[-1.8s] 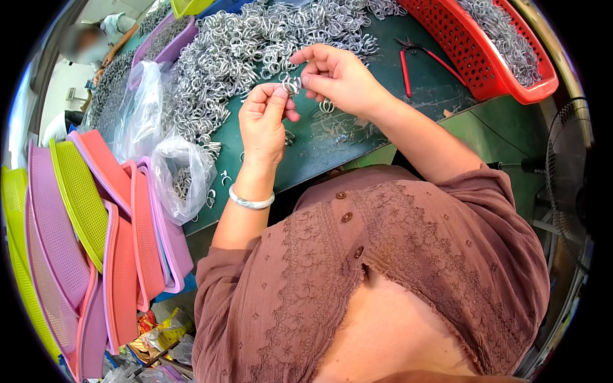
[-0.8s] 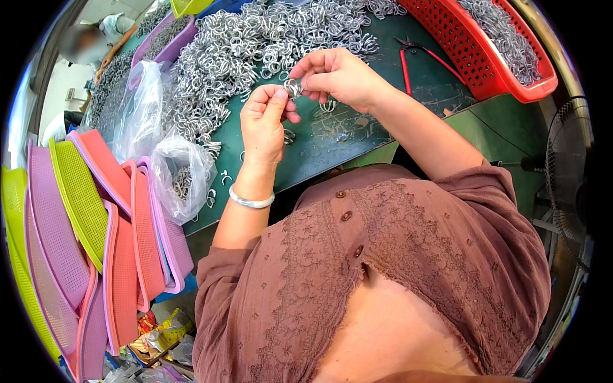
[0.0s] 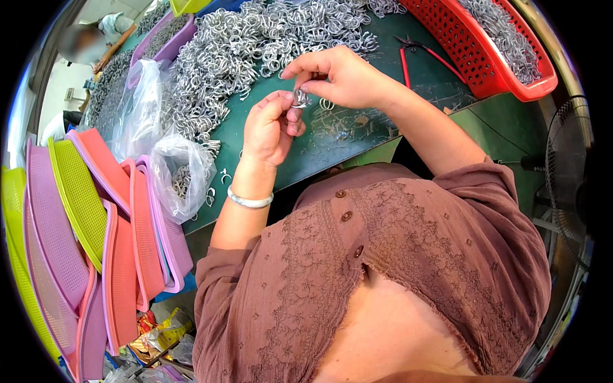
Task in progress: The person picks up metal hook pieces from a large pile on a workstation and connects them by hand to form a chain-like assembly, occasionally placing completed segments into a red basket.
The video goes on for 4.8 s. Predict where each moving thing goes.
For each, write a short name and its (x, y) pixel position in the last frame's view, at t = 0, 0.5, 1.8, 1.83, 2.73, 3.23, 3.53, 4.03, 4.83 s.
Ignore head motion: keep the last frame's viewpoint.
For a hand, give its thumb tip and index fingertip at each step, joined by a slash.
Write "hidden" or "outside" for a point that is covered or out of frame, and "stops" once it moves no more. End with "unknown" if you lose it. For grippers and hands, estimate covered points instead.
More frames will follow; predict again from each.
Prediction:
right hand: (310, 85)/(289, 76) (311, 88)/(296, 77) (312, 94)/(296, 77) (312, 96)/(296, 77) (317, 100)/(292, 76) (314, 100)/(293, 78) (313, 93)/(298, 74) (312, 83)/(301, 73) (306, 91)/(296, 77)

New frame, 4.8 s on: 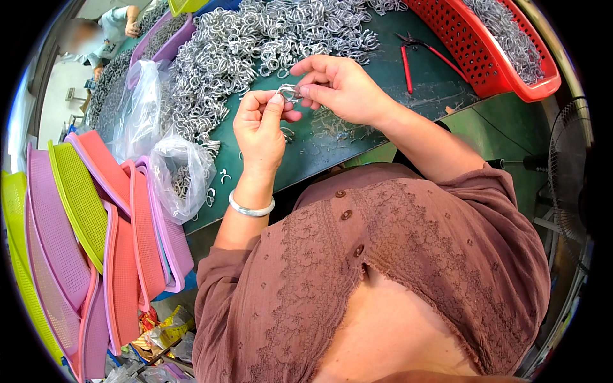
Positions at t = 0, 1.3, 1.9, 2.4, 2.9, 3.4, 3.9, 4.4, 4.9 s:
right hand: (304, 89)/(294, 75) (304, 89)/(292, 68) (301, 94)/(286, 78) (306, 91)/(286, 77) (300, 79)/(285, 69) (302, 100)/(290, 71) (303, 101)/(289, 67) (305, 97)/(289, 63) (313, 98)/(295, 65)

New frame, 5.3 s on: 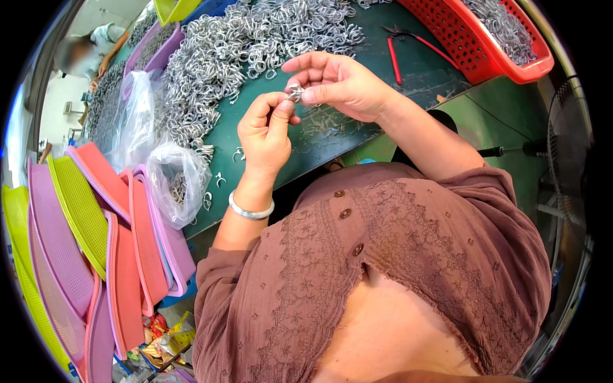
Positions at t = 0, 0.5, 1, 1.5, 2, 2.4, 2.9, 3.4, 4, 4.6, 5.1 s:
left hand: (288, 100)/(290, 99) (280, 96)/(283, 97) (285, 99)/(286, 101) (281, 97)/(284, 100) (276, 92)/(281, 97) (271, 89)/(280, 95) (276, 89)/(282, 89) (285, 92)/(294, 90) (279, 92)/(293, 89) (286, 99)/(285, 97) (270, 94)/(277, 93)
right hand: (308, 95)/(287, 70) (305, 95)/(285, 75) (307, 93)/(287, 71) (301, 94)/(284, 67) (302, 88)/(286, 59) (300, 84)/(286, 58) (303, 87)/(290, 66) (303, 93)/(295, 74) (306, 93)/(297, 76) (308, 87)/(294, 71) (301, 91)/(291, 71)

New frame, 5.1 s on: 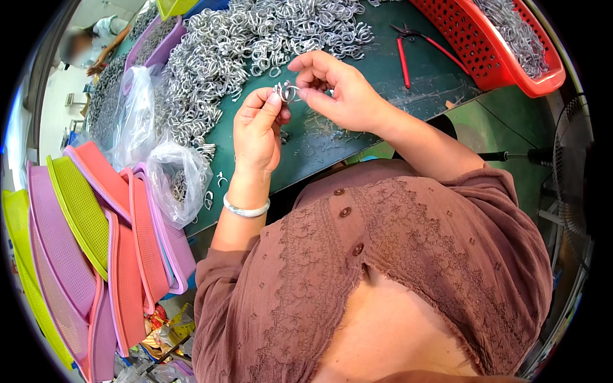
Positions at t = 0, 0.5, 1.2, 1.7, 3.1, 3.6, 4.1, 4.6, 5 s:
tangled bunch of metal rings: (286, 92) (285, 91) (289, 91) (290, 95) (272, 94) (279, 96) (280, 96) (275, 90) (276, 85)
left hand: (274, 94)/(281, 93) (273, 94)/(278, 94) (283, 93)/(285, 101) (284, 96)/(287, 104) (264, 99)/(270, 101) (271, 98)/(276, 104) (276, 101)/(281, 105) (270, 97)/(275, 103) (275, 97)/(279, 101)
right hand: (305, 92)/(295, 71) (303, 90)/(291, 74) (302, 91)/(294, 76) (303, 84)/(288, 76) (284, 86)/(278, 77) (288, 84)/(286, 78) (290, 82)/(287, 76) (292, 80)/(287, 70) (289, 78)/(284, 64)

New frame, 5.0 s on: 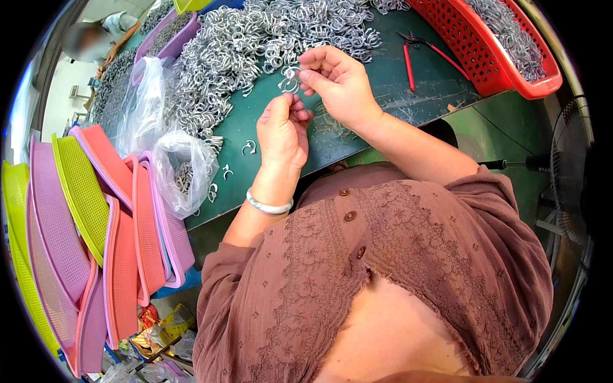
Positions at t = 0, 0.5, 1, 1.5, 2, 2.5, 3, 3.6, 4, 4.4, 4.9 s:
tangled bunch of metal rings: (289, 80) (286, 86) (287, 83) (293, 82) (292, 89) (298, 102) (280, 108) (260, 99) (248, 104) (248, 109) (261, 95)
metal ring with round disc: hidden hidden hidden (305, 71) (303, 83) (299, 80) (294, 77) (261, 72) (248, 78) (241, 84) hidden
left hand: (287, 93)/(291, 97) (277, 93)/(281, 95) (283, 92)/(284, 97) (291, 91)/(293, 91) (288, 95)/(295, 88) (286, 97)/(300, 94) (267, 100)/(278, 106) (248, 94)/(255, 99) (238, 93)/(251, 86) (243, 98)/(250, 88) (261, 94)/(263, 84)
right hand: (303, 74)/(298, 62) (303, 84)/(297, 75) (306, 75)/(300, 64) (308, 72)/(300, 63) (309, 78)/(305, 77) (307, 86)/(302, 84) (301, 74)/(293, 68) (265, 73)/(262, 71) (257, 73)/(251, 68) (249, 77)/(242, 73) (120, 72)/(119, 66)

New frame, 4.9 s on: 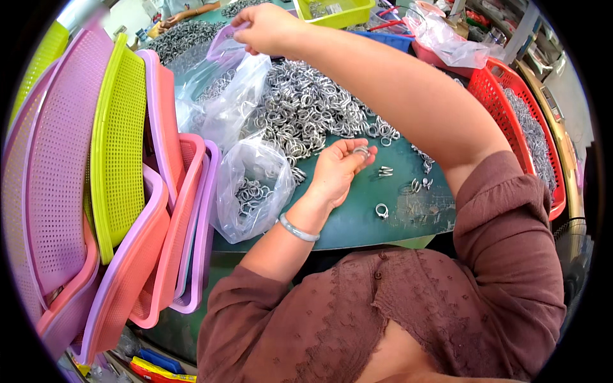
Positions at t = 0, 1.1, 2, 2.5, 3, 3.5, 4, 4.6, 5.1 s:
tangled bunch of metal rings: (361, 152) (416, 183) (386, 180) (392, 178) (391, 190) (394, 192) (397, 193) (394, 192) hidden
small cluster of metal rings: (416, 185) (416, 185) (416, 185) (414, 183) (428, 181) (422, 183) (423, 188) (417, 185) hidden
left hand: (364, 152)/(366, 143) (413, 179)/(414, 174) (388, 180)/(394, 170) (384, 178)/(400, 175) (386, 175)/(404, 177) (410, 187)/(415, 184) (416, 194)/(414, 189) (414, 192)/(411, 187) (287, 23)/(288, 27)
right hand: (233, 36)/(230, 28) (419, 197)/(419, 170) (424, 183)/(425, 166) (409, 187)/(412, 169) (430, 186)/(427, 161) (430, 187)/(421, 164) (426, 191)/(421, 168) (420, 193)/(415, 171) (434, 184)/(430, 167)

